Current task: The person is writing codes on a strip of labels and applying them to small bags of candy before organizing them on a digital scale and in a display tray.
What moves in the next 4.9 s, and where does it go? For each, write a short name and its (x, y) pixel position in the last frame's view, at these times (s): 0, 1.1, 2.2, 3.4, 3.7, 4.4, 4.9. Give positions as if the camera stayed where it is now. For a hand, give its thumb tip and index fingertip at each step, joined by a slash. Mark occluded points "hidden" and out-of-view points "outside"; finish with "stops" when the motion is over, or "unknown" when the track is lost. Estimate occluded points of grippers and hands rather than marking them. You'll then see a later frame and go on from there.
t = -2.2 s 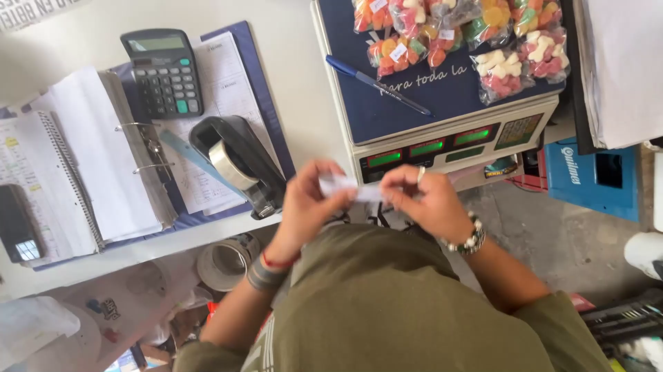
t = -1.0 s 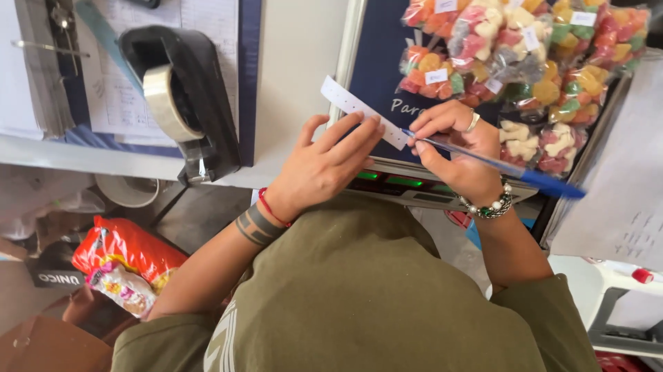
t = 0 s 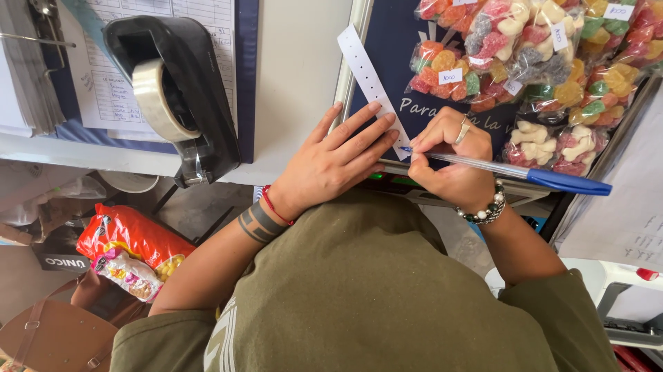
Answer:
blue ballpoint pen: (506, 169) (512, 174) (517, 179) (514, 168) (512, 169) (508, 157) (502, 160)
left hand: (389, 163)/(399, 134) (386, 160)/(397, 131) (385, 160)/(397, 132) (388, 163)/(396, 128) (388, 163)/(396, 129) (388, 160)/(393, 120) (386, 159)/(393, 117)
right hand: (414, 147)/(422, 151) (414, 150)/(426, 157) (420, 147)/(429, 154) (413, 142)/(424, 146) (413, 140)/(424, 144) (407, 135)/(418, 137) (410, 136)/(417, 140)

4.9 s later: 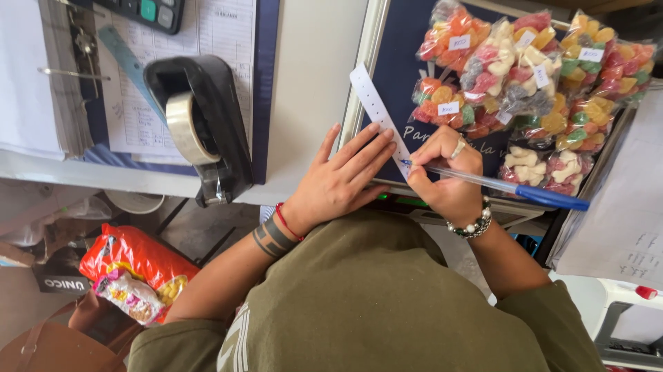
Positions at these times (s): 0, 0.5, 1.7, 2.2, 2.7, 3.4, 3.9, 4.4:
white label strip: (380, 118) (385, 109) hidden (378, 168) (398, 162) (402, 174) (375, 175) (389, 172)
blue ballpoint pen: (495, 183) (496, 183) (419, 127) stops
right hand: (411, 161)/(417, 164) (418, 154)/(422, 160) (437, 169)/(450, 151) (408, 208)/(410, 183) (418, 203)/(420, 187) (405, 200)/(408, 195) (545, 177)/(548, 184) (572, 172)/(574, 169)

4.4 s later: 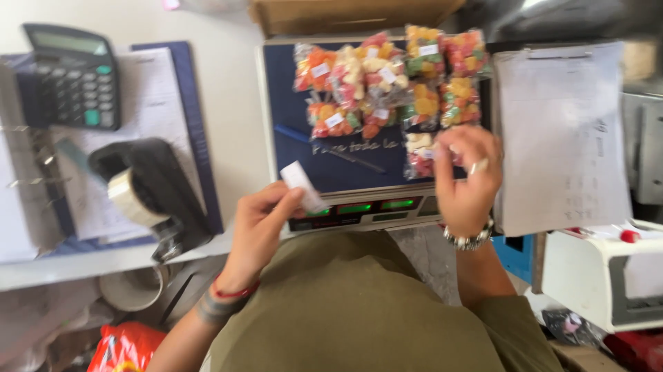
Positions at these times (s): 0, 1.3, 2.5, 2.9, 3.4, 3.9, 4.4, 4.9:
white label strip: (301, 187) (312, 182) (304, 180) (313, 180) (312, 173) (300, 172) (286, 167) (284, 158)
blue ballpoint pen: (329, 150) (329, 150) (329, 150) (329, 150) (329, 150) (329, 150) (329, 150) (347, 162)
small white price sticker: hidden hidden (445, 40) (473, 54) stops
small white price sticker: hidden hidden hidden hidden hidden (424, 143) (463, 101) (463, 101)
left hand: (300, 193)/(305, 210) (318, 185)/(321, 178) (302, 184)/(313, 172) (310, 183)/(322, 171) (311, 178)/(322, 168) (304, 181)/(314, 175) (295, 184)/(271, 161) (298, 201)/(299, 183)
right hand: (440, 142)/(440, 139) (425, 107)/(423, 100) (450, 37)/(449, 33) (471, 50)/(496, 29) (333, 202)/(332, 195) (427, 131)/(435, 126) (459, 123)/(453, 120) (370, 180)/(366, 168)

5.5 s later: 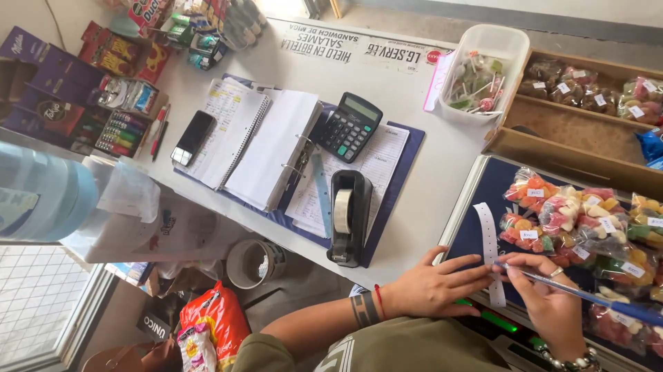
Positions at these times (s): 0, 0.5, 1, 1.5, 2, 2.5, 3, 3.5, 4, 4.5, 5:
white label strip: (491, 254) (485, 252) (484, 249) (485, 249) (485, 250) (486, 251) (475, 248) stops
blue ballpoint pen: (585, 297) (605, 292) (587, 291) (590, 296) (589, 297) (595, 301) (534, 298) (493, 245) stops
left hand: (477, 313)/(491, 278) (478, 331)/(491, 291) (486, 331)/(500, 290) (485, 327)/(499, 289) (483, 326)/(497, 289) (483, 326)/(499, 288) (473, 321)/(486, 287) (471, 333)/(489, 296) (469, 326)/(489, 294) (469, 314)/(489, 294) (469, 311)/(489, 294)
right hand: (510, 268)/(506, 266) (510, 262)/(527, 269) (498, 270)/(518, 284) (500, 269)/(518, 284) (501, 269)/(518, 284) (509, 269)/(525, 284) (525, 310)/(539, 296) (494, 283)/(491, 272) (491, 282)/(490, 268) (491, 282)/(489, 270) (489, 282)/(488, 274)

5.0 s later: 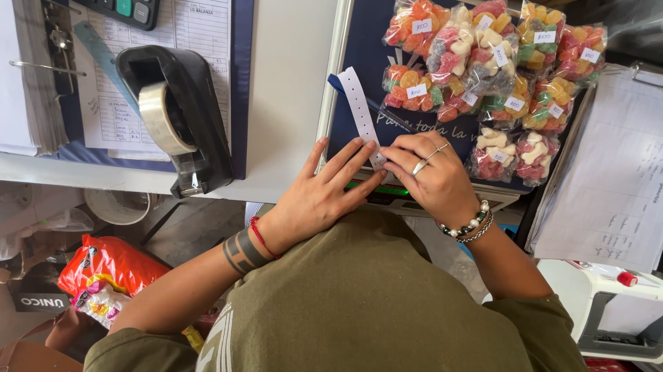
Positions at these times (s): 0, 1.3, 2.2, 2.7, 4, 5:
right hand: (384, 160)/(381, 150) (384, 160)/(378, 142) (383, 159)/(382, 156) (543, 155)/(552, 162) (500, 158)/(504, 148) (490, 174)/(502, 158)

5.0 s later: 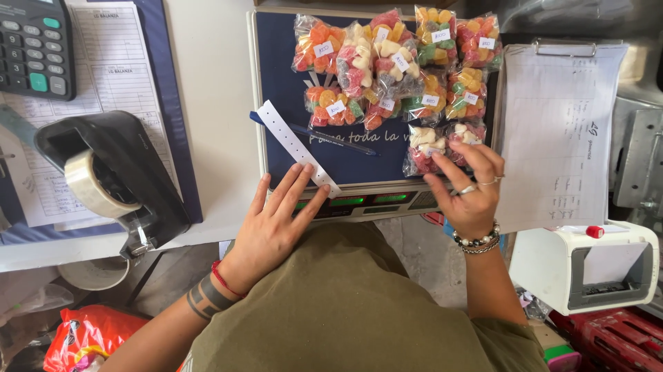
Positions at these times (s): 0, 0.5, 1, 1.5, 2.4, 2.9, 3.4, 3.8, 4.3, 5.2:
bag of pink and white gummies: (426, 151) (429, 156) outside outside outside stops
bag of white, pink and grey gummies: (398, 68) (398, 68) (398, 68) (398, 68) outside outside outside outside outside outside
bag of white, pink and grey gummies: (355, 63) (355, 63) (355, 63) (355, 63) (355, 63) (355, 63) (355, 63) (355, 63) (355, 63) outside
left hand: (308, 209)/(331, 187) (310, 211)/(329, 189) (301, 207)/(327, 191) (306, 196)/(327, 182) (305, 198)/(327, 184) (307, 193)/(325, 181) (309, 194)/(326, 180) (311, 194)/(327, 180) (303, 193)/(326, 181) (312, 194)/(328, 181)
right hand: (428, 171)/(434, 154) (429, 174)/(427, 137) outside outside outside outside outside outside (371, 40)/(347, 11) outside

